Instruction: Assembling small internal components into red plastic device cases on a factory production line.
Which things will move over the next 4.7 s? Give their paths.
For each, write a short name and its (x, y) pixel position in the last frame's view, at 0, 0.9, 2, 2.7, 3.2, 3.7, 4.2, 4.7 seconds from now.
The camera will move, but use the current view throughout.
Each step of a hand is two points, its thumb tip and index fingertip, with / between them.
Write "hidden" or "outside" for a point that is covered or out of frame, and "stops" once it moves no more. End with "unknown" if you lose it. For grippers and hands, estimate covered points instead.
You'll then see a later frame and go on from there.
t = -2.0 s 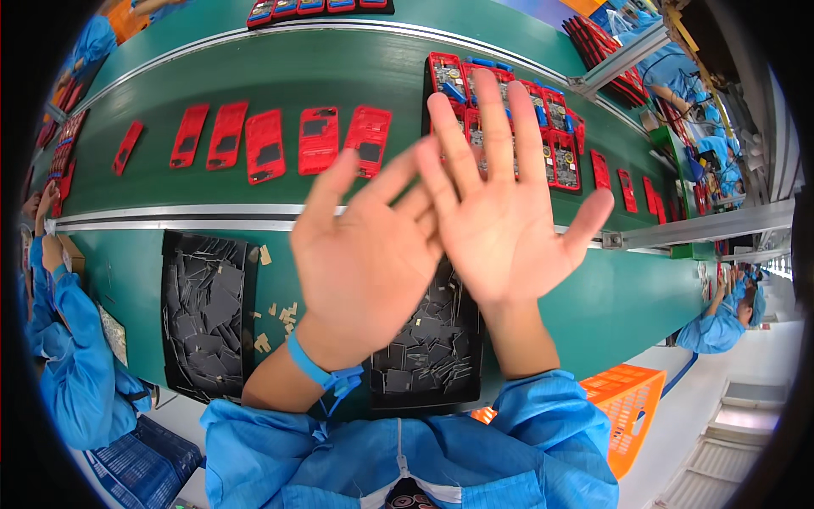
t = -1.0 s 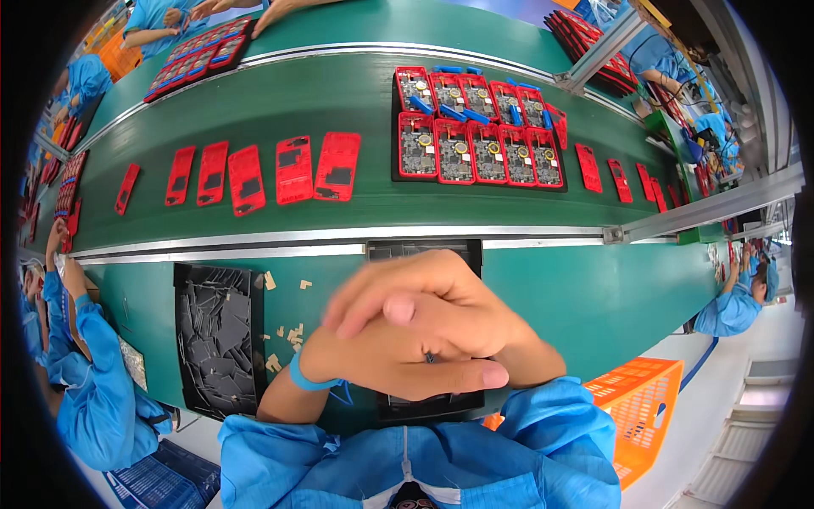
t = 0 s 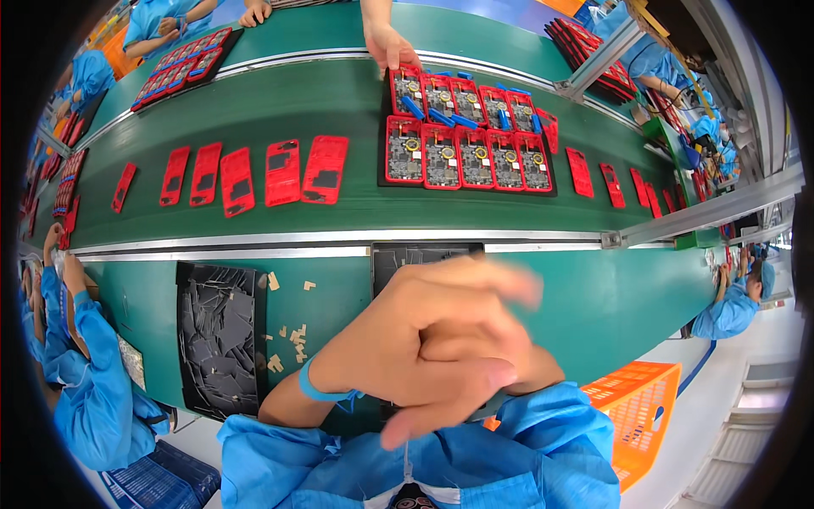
red plastic device case: (579, 172) (579, 172) (579, 172) (579, 172) (579, 172) (579, 172) (537, 163) (380, 188)
left hand: (496, 375)/(509, 343) (306, 247)/(365, 319) (292, 260)/(336, 345) (470, 279)/(496, 260) (408, 283)/(443, 246) (440, 272)/(425, 330) (375, 190)/(386, 206) (373, 173)/(376, 172)
right hand: (398, 422)/(423, 372) (454, 360)/(476, 374) (395, 351)/(395, 380) (407, 289)/(418, 293) (393, 273)/(433, 254) (396, 302)/(407, 271) (525, 177)/(552, 160) (477, 247)/(482, 230)

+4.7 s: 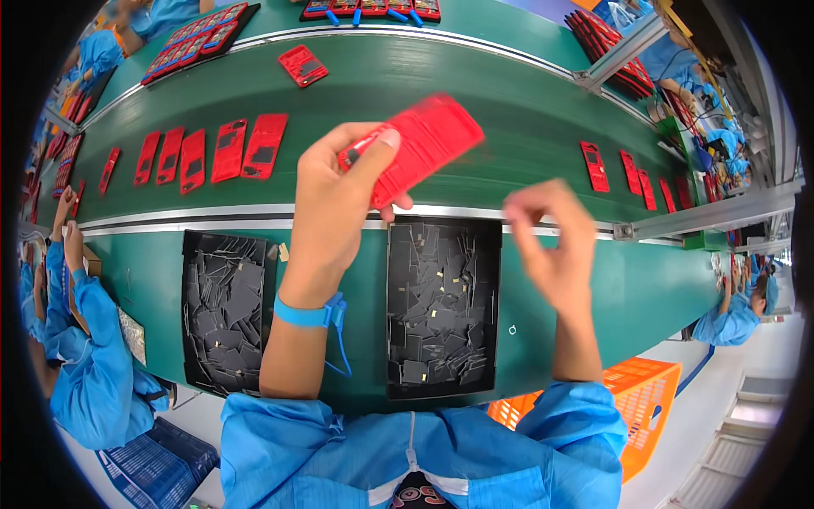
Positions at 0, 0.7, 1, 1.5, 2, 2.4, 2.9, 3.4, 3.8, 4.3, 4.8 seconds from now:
red plastic device case: (413, 149) (394, 139) (398, 138) (405, 136) (436, 125) (452, 133) (450, 135) (438, 135) (436, 144) (473, 162) (485, 155)
small flat black component: hidden hidden hidden (465, 244) (481, 165) (479, 173) (472, 173) (463, 170) (452, 183) (471, 199) (490, 166)
left hand: (400, 140)/(401, 142) (382, 123)/(402, 125) unknown
right hand: (498, 223)/(505, 207) (444, 272)/(438, 256) (447, 287)/(433, 272) (474, 244)/(483, 238) (498, 176)/(496, 150) (505, 181)/(510, 162) (489, 185)/(496, 165) (477, 187)/(488, 160) (467, 199)/(474, 185) (478, 194)/(491, 211) (522, 146)/(525, 160)

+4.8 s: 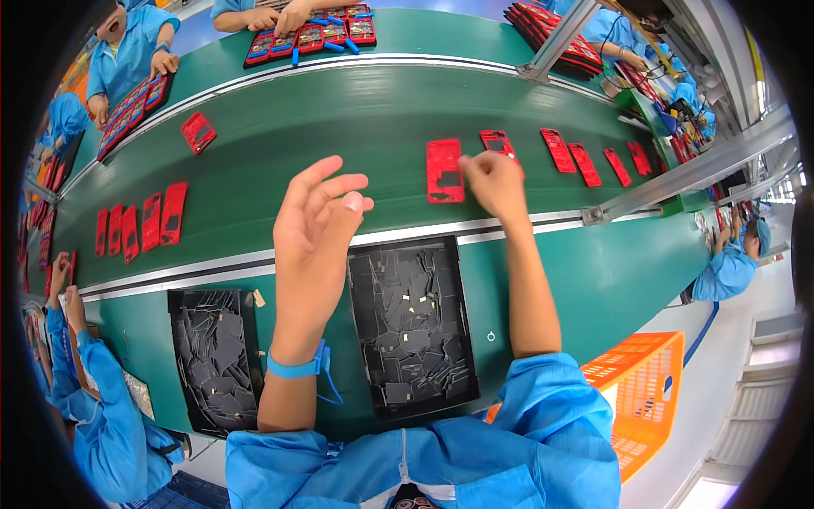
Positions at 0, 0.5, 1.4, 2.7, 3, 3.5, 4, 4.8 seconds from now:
red plastic device case: (557, 150) (525, 139) (309, 208) (302, 200) (320, 189) (325, 191) (315, 192) (311, 194)
small flat black component: hidden hidden hidden (396, 205) (394, 188) (388, 215) (376, 204) (367, 210)
left hand: (357, 198)/(339, 162) (367, 194)/(373, 177) (354, 204)/(354, 174) (343, 194)/(362, 166) (354, 188)/(363, 161) (371, 196)/(375, 163) (377, 199)/(377, 171) (373, 202)/(371, 166)
right hand: (473, 154)/(480, 167) (533, 162)/(547, 135) (386, 263)/(402, 264) (441, 176)/(452, 147) (434, 185)/(432, 163) (436, 204)/(441, 174) (435, 198)/(434, 177) (417, 217)/(414, 188)

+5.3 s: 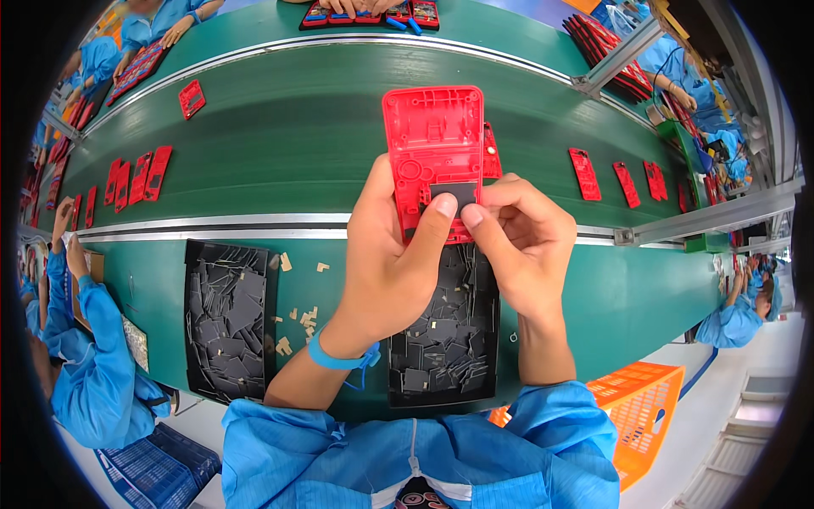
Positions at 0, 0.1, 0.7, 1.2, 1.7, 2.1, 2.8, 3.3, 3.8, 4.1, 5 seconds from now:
red plastic device case: (435, 163) (453, 167) (490, 185) (527, 135) (527, 159) stops
red plastic device case: (585, 174) (585, 174) (585, 174) (585, 174) (567, 163) (468, 215) (435, 192) (428, 164) (459, 167) (471, 154) (475, 179)
small flat black component: (453, 197) (457, 201) (472, 212) (516, 148) (454, 166) stops
small flat black component: hidden hidden hidden hidden hidden hidden hidden (487, 262) (521, 215) (488, 206) (464, 214)
left hand: (449, 197)/(443, 152) (451, 200)/(447, 155) (462, 213)/(458, 162) (447, 192)/(422, 139) (428, 174)/(428, 150) (436, 177)/(456, 179) (422, 167)/(449, 150) (417, 175)/(433, 142) (448, 205)/(447, 159) (456, 201)/(452, 154) (479, 232)/(462, 158)
right hand: (462, 213)/(468, 203) (466, 211)/(473, 207) (467, 211)/(486, 219) (516, 150)/(515, 167) (560, 174)/(575, 161) (509, 206)/(494, 187) (415, 306)/(416, 287) (497, 280)/(484, 257) (546, 237)/(563, 219) (522, 216)/(529, 194) (503, 222)/(516, 202)

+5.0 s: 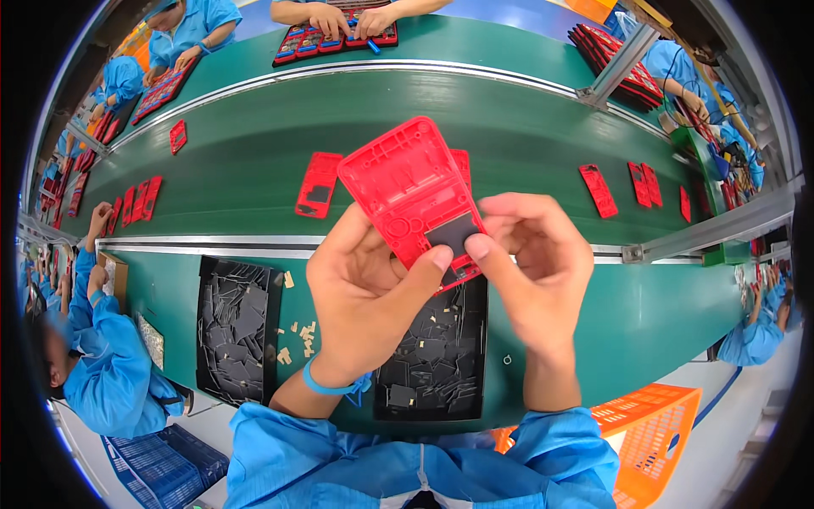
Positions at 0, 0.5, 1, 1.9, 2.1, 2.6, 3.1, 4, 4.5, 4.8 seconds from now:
red plastic device case: (416, 204) (435, 212) (435, 210) (504, 191) stops
red plastic device case: (598, 191) (598, 191) (598, 191) (585, 186) (517, 180) (381, 172) (375, 167) (441, 179) stops
small flat black component: (453, 237) (459, 255) (462, 254) (522, 192) stops
small flat black component: hidden hidden hidden hidden hidden hidden (420, 276) (483, 218) (478, 224) (469, 218)
left hand: (442, 255)/(421, 183) (446, 264)/(433, 189) (450, 267)/(433, 195) (397, 204)/(392, 167) (417, 197)/(423, 191) (365, 173)/(374, 169) (356, 172)/(368, 165) (427, 218)/(428, 181) (438, 231)/(437, 191) (431, 228)/(434, 189)
right hand: (471, 244)/(482, 224) (467, 254)/(484, 261) (474, 261)/(484, 262) (578, 197)/(598, 184) (536, 217)/(540, 165) (424, 306)/(407, 286) (422, 275)/(417, 269) (496, 233)/(501, 205) (490, 234)/(493, 212) (475, 236)/(484, 202)

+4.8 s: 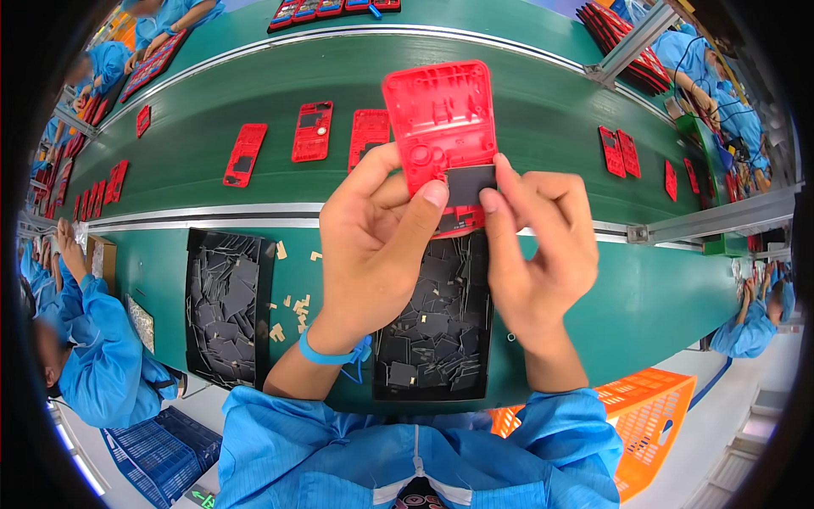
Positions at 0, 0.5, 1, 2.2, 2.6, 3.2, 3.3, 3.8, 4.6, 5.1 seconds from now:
red plastic device case: (445, 146) (426, 148) (458, 172) (485, 149) (485, 149) (485, 149) (485, 149) (485, 149) hidden hidden
red plastic device case: (628, 154) (628, 154) (628, 154) (611, 147) (597, 135) (385, 153) (394, 153) (383, 146) (390, 141) (394, 145)
small flat black component: (469, 186) (450, 186) (467, 210) (491, 158) (491, 158) (491, 158) (491, 158) (491, 158) hidden hidden
small flat black component: hidden hidden hidden hidden hidden hidden hidden (472, 212) (459, 178) (456, 188)
left hand: (436, 190)/(439, 147) (440, 195)/(430, 142) (467, 217)/(462, 160) (429, 182)/(435, 151) (457, 197)/(457, 171) (384, 137)/(396, 121) (387, 134)/(402, 118) (376, 142)/(393, 122) (398, 181)/(391, 116) (397, 187)/(393, 122)
right hand: (483, 200)/(495, 162) (463, 203)/(472, 175) (477, 207)/(493, 222) (609, 160)/(632, 167) (619, 136)/(623, 129) (435, 280)/(430, 255) (436, 282)/(431, 259) (486, 199)/(491, 186) (486, 191)/(494, 161) (483, 200)/(491, 173)

